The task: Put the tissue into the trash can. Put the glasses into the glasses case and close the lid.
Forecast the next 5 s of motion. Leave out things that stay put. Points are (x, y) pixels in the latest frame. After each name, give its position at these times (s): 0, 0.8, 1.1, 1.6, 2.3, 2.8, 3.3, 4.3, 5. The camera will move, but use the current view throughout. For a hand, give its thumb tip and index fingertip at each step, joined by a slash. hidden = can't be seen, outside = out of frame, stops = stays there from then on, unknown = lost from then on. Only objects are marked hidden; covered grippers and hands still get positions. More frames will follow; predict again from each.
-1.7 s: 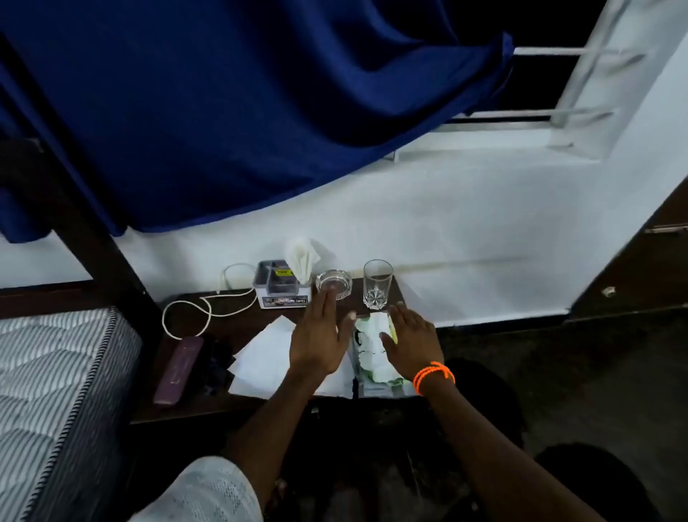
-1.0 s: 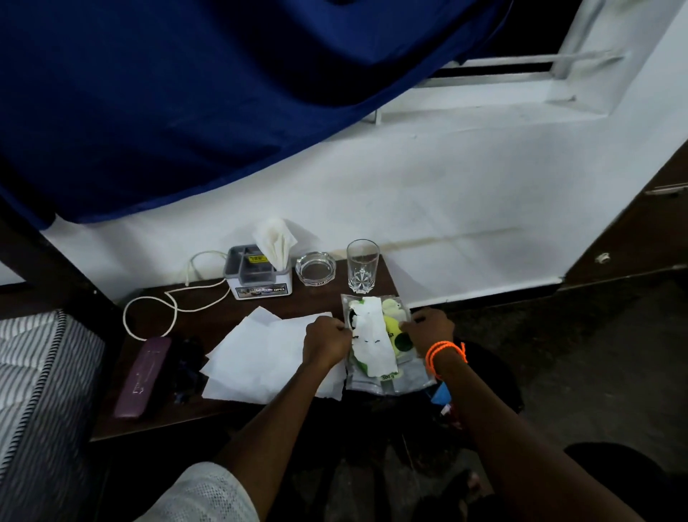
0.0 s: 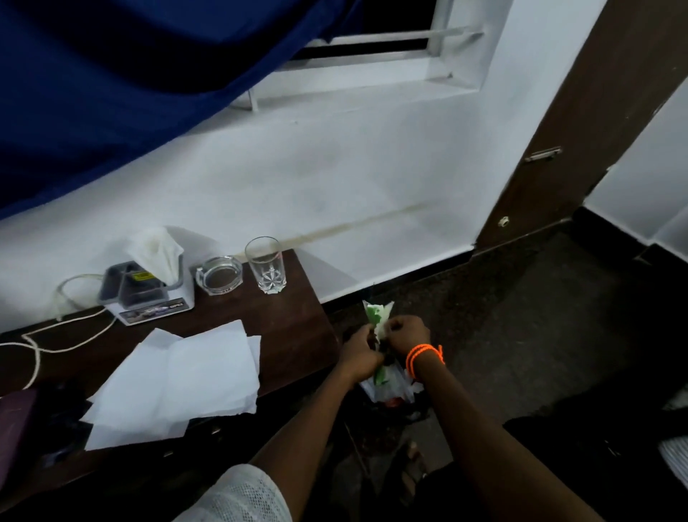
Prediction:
white tissue with green and silver wrapper: (383, 355) (395, 373) (395, 371) (391, 391) hidden hidden hidden hidden hidden
purple glasses case: (11, 428) (11, 428) (11, 428) (11, 428) (11, 428) (20, 408) (39, 419) outside outside
left hand: (392, 362)/(383, 336) (390, 376)/(380, 357) (383, 368)/(376, 330) (342, 313)/(339, 286) (116, 373)/(128, 340) outside (11, 463)/outside outside outside
right hand: (384, 341)/(381, 335) (409, 363)/(409, 350) (409, 346)/(405, 332) (370, 311)/(361, 287) (162, 343)/(155, 332) (51, 402)/(24, 398) (25, 414)/outside outside outside

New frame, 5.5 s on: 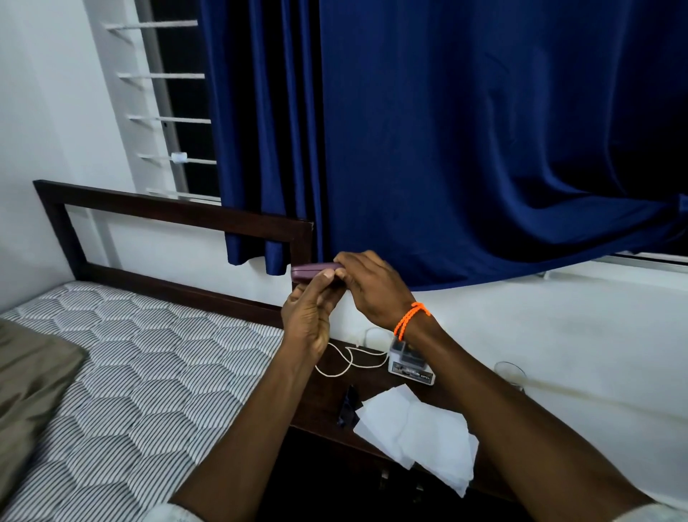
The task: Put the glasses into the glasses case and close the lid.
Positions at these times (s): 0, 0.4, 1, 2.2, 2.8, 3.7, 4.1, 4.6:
purple glasses case: (320, 271) (320, 267) (340, 267) (330, 320) (322, 332) (315, 321) (327, 302) (355, 296)
dark blue-tinted glasses: (347, 407) (347, 407) (347, 407) (347, 407) (346, 406) (352, 362) (378, 309) (359, 294)
left hand: (334, 276)/(331, 271) (332, 271)/(328, 266) (344, 280)/(338, 267) (322, 346)/(309, 317) (315, 354)/(303, 332) (311, 344)/(297, 322) (323, 328)/(310, 304) (352, 325)/(335, 296)
right hand: (342, 270)/(339, 259) (343, 266)/(339, 255) (355, 247)/(361, 247) (365, 315)/(364, 327) (361, 396)/(343, 390) (362, 357)/(351, 353) (387, 309)/(381, 304) (371, 297)/(364, 289)

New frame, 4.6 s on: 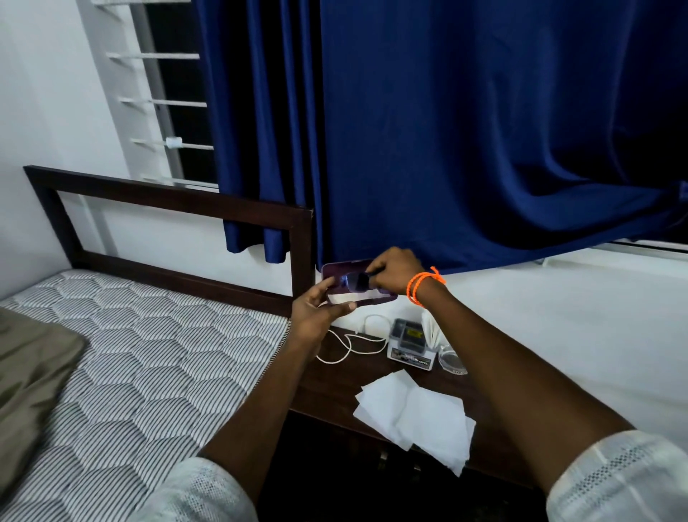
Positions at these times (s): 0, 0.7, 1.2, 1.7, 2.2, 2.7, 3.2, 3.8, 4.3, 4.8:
purple glasses case: (355, 284) (349, 282) (348, 280) (357, 280) (353, 286) (349, 290) (344, 293) (329, 300) (321, 323) (320, 364)
left hand: (353, 313)/(336, 285) (352, 313)/(335, 284) (354, 312)/(337, 282) (351, 306)/(330, 287) (341, 305)/(324, 279) (329, 293)/(323, 290) (329, 300)/(320, 294) (317, 310)/(307, 300) (322, 347)/(306, 329) (323, 390)/(310, 379)
right hand: (372, 286)/(364, 278) (365, 300)/(361, 288) (365, 297)/(363, 284) (383, 244)/(377, 269) (376, 252)/(370, 276) (365, 279)/(369, 279) (360, 283)/(365, 281) (351, 290)/(356, 287) (338, 313)/(345, 309) (333, 362)/(338, 353)

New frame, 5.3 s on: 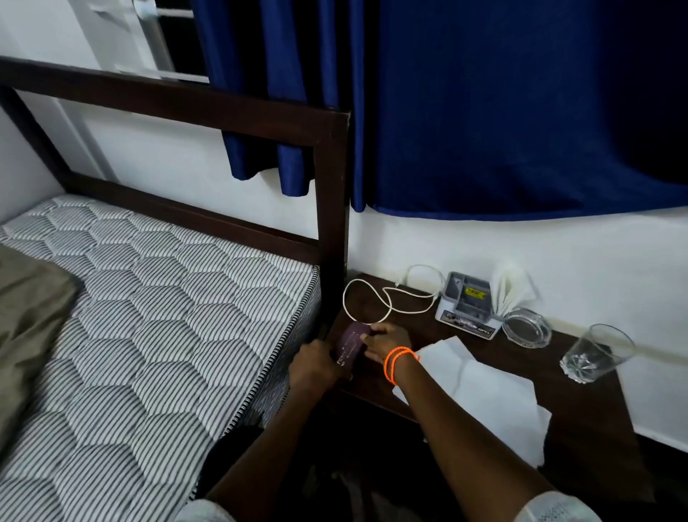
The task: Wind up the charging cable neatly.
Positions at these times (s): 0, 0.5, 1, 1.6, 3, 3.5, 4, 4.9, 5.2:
purple glasses case: (350, 346) (357, 337) (364, 346) (374, 356) stops
white charging cable: (387, 297) (389, 298) (389, 289) (402, 247) outside outside outside outside outside
left hand: (355, 377)/(334, 358) (368, 335)/(342, 338) (392, 301)/(380, 305) (401, 234)/(396, 232) outside outside outside outside outside
right hand: (361, 341)/(366, 332) (398, 316)/(390, 300) (387, 304)/(386, 303) (411, 239)/(399, 233) outside outside outside outside outside

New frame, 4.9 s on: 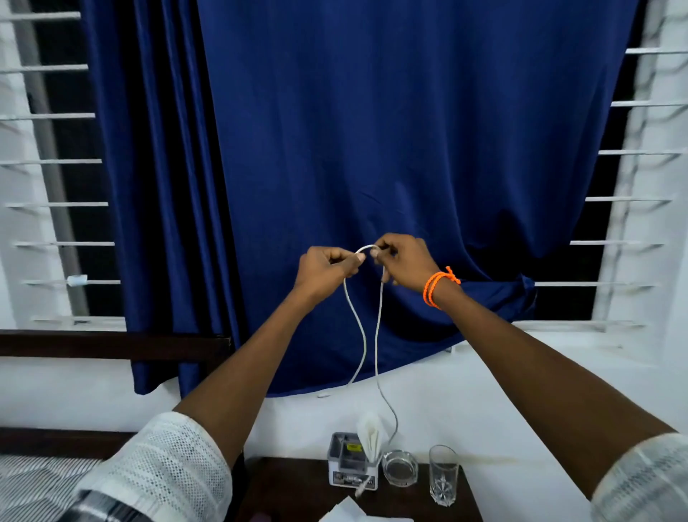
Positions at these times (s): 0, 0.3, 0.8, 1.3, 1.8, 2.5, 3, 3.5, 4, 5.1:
white charging cable: (370, 250) (373, 265) (380, 270) (391, 300) (391, 309) (363, 310) (365, 321) (361, 326) (349, 327) (337, 299)
left hand: (360, 255)/(359, 264) (358, 252)/(356, 264) (358, 261)/(354, 274) (355, 264)/(355, 275) (347, 259)/(353, 271) (355, 260)/(362, 277) (354, 261)/(360, 285) (362, 303)/(380, 292) (346, 316)/(377, 287) (318, 323)/(327, 280)
right hand: (377, 251)/(378, 259) (373, 271)/(372, 265) (376, 272)/(374, 267) (380, 265)/(380, 263) (379, 258)/(378, 257) (363, 266)/(362, 269) (366, 262)/(364, 269) (356, 265)/(354, 270) (351, 279)/(348, 286) (348, 296)/(346, 298)

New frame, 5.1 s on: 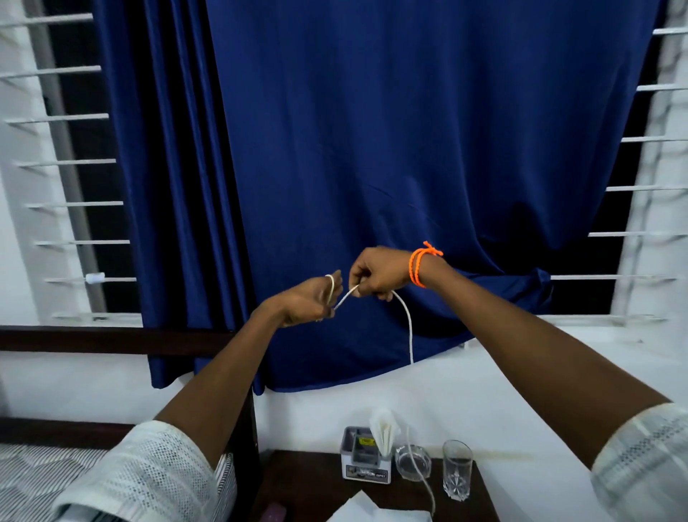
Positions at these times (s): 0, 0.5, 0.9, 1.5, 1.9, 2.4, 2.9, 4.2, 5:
white charging cable: (349, 294) (352, 297) (342, 277) (329, 271) (325, 284) (344, 299) (342, 299) (323, 279) (328, 289)
left hand: (331, 318)/(339, 276) (355, 329)/(379, 306) (355, 288)/(376, 254) (339, 271)/(328, 242) (332, 290)/(324, 259) (344, 316)/(349, 308) (349, 313)/(372, 302) (312, 264)/(329, 260) (332, 285)/(336, 273)
right hand: (360, 291)/(359, 293) (352, 269)/(346, 268) (343, 277)/(329, 274) (342, 300)/(340, 303) (364, 287)/(363, 287) (356, 276)/(354, 277) (348, 272)/(346, 274) (341, 310)/(341, 314) (344, 306)/(347, 311)

